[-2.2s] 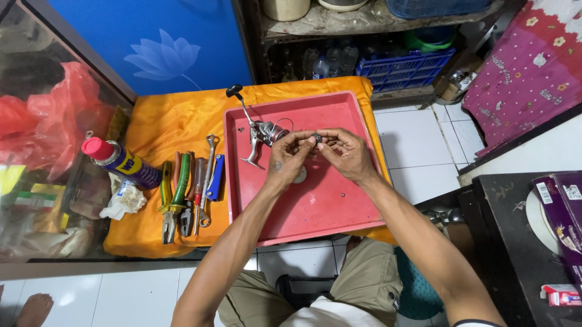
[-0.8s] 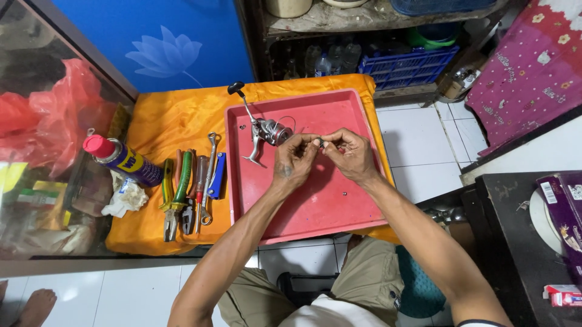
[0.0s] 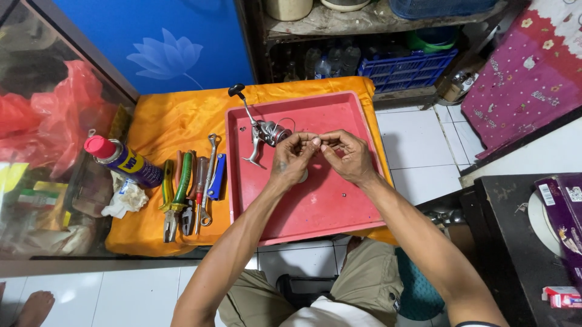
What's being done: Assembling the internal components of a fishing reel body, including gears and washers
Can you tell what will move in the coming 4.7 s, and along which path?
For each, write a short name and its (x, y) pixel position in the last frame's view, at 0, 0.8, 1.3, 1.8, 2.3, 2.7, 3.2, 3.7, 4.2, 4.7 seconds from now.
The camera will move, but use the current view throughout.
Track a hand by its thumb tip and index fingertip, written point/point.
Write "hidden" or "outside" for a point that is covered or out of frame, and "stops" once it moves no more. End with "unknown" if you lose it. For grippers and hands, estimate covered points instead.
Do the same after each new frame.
small black reel knob: (321, 143) (318, 139) (321, 139) (330, 133) (329, 135) (327, 136) (329, 136) (327, 137) (326, 138) (319, 143)
tiny metal nut: (344, 194) (344, 194) (344, 194) (344, 194) (344, 194) (344, 194) (344, 194) (330, 171) (315, 147) (314, 145)
left hand: (323, 141)/(322, 136) (310, 137)/(317, 133) (314, 138)/(320, 134) (283, 126)/(292, 122) (306, 196)/(302, 161) (304, 189)/(301, 168) (334, 198)/(334, 185) (345, 199)/(345, 195) (315, 150)/(316, 143) (313, 147)/(313, 140)
right hand: (321, 146)/(320, 137) (322, 145)/(322, 132) (321, 144)/(321, 132) (329, 136)/(327, 126) (328, 140)/(327, 128) (325, 143)/(326, 129) (324, 143)/(324, 129) (323, 144)/(323, 129) (322, 145)/(323, 130) (319, 147)/(319, 135)

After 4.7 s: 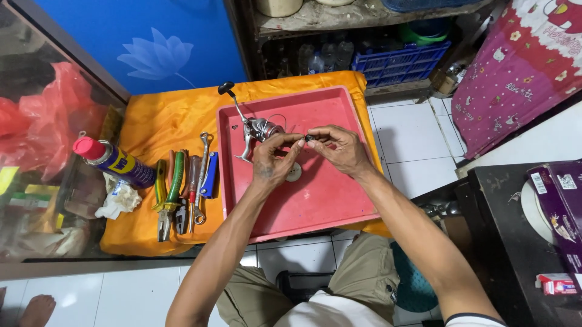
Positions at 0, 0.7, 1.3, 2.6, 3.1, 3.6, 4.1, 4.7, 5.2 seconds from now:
round off-white reel disc: (293, 172) (293, 172) (293, 172) (293, 172) (293, 172) (291, 169) (290, 161) (290, 141) (295, 141)
left hand: (302, 142)/(302, 135) (303, 144)/(301, 137) (304, 146)/(299, 134) (299, 149)/(300, 138) (292, 150)/(295, 139) (291, 180)/(288, 165) (298, 169)/(293, 155) (287, 151)/(288, 134) (288, 143)/(295, 134)

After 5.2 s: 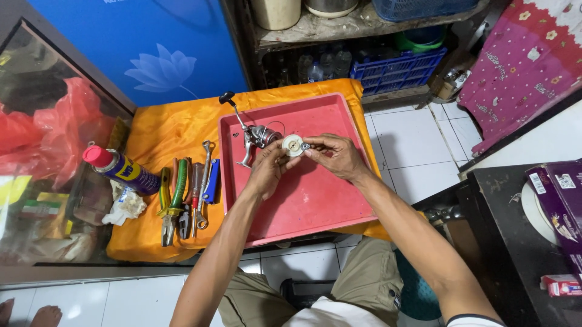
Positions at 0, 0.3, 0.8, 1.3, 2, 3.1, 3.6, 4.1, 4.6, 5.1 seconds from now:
round off-white reel disc: (293, 145) (294, 146) (297, 141) (298, 140) (300, 140) (307, 143) (309, 145) (311, 147) (311, 145) (306, 143)
left hand: (288, 149)/(295, 139) (288, 148)/(294, 139) (294, 147)/(293, 136) (299, 148)/(295, 133) (301, 149)/(297, 132) (305, 153)/(308, 140) (306, 153)/(310, 143) (311, 152)/(315, 146) (311, 150)/(313, 140) (308, 147)/(306, 136)
right hand: (304, 152)/(303, 138) (304, 153)/(302, 140) (304, 151)/(303, 138) (306, 150)/(306, 138) (306, 151)/(307, 141) (310, 151)/(314, 144) (314, 152)/(320, 141) (313, 152)/(318, 136) (317, 147)/(313, 138) (315, 146)/(318, 133)

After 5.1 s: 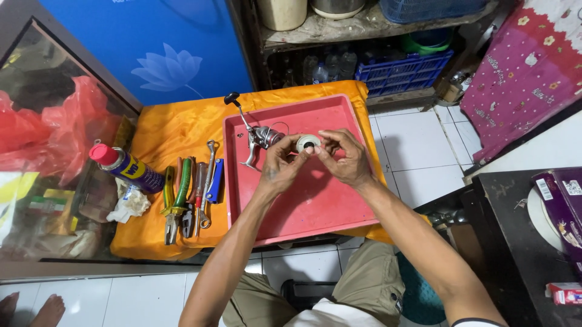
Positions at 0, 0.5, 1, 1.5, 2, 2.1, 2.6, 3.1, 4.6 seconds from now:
right hand: (317, 147)/(320, 133) (315, 151)/(311, 144) (316, 148)/(314, 144) (315, 148)/(312, 148) (316, 142)/(316, 136) (316, 143)/(316, 136) (317, 144)/(318, 138) stops

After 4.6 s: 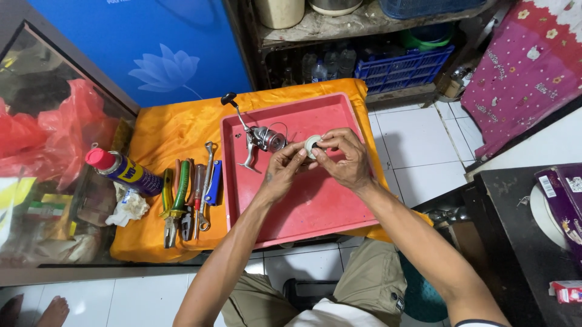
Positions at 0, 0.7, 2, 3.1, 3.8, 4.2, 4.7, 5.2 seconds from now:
small black reel knob: (315, 145) (313, 145) (312, 145) (309, 147) (313, 164) (311, 174) (307, 171) (308, 160)
round off-white reel disc: (314, 146) (312, 145) (310, 145) (307, 147) (312, 164) (310, 174) (307, 171) (308, 161)
left hand: (306, 149)/(313, 140) (304, 149)/(311, 139) (301, 146)/(310, 139) (308, 151)/(309, 139) (310, 164)/(311, 154) (311, 177)/(311, 161) (297, 175)/(302, 158) (275, 153)/(280, 139)
right hand: (315, 150)/(318, 143) (315, 149)/(317, 142) (315, 149)/(314, 142) (315, 154)/(313, 146) (312, 165)/(306, 155) (324, 152)/(316, 148) (309, 184)/(309, 165) (312, 174)/(313, 166)

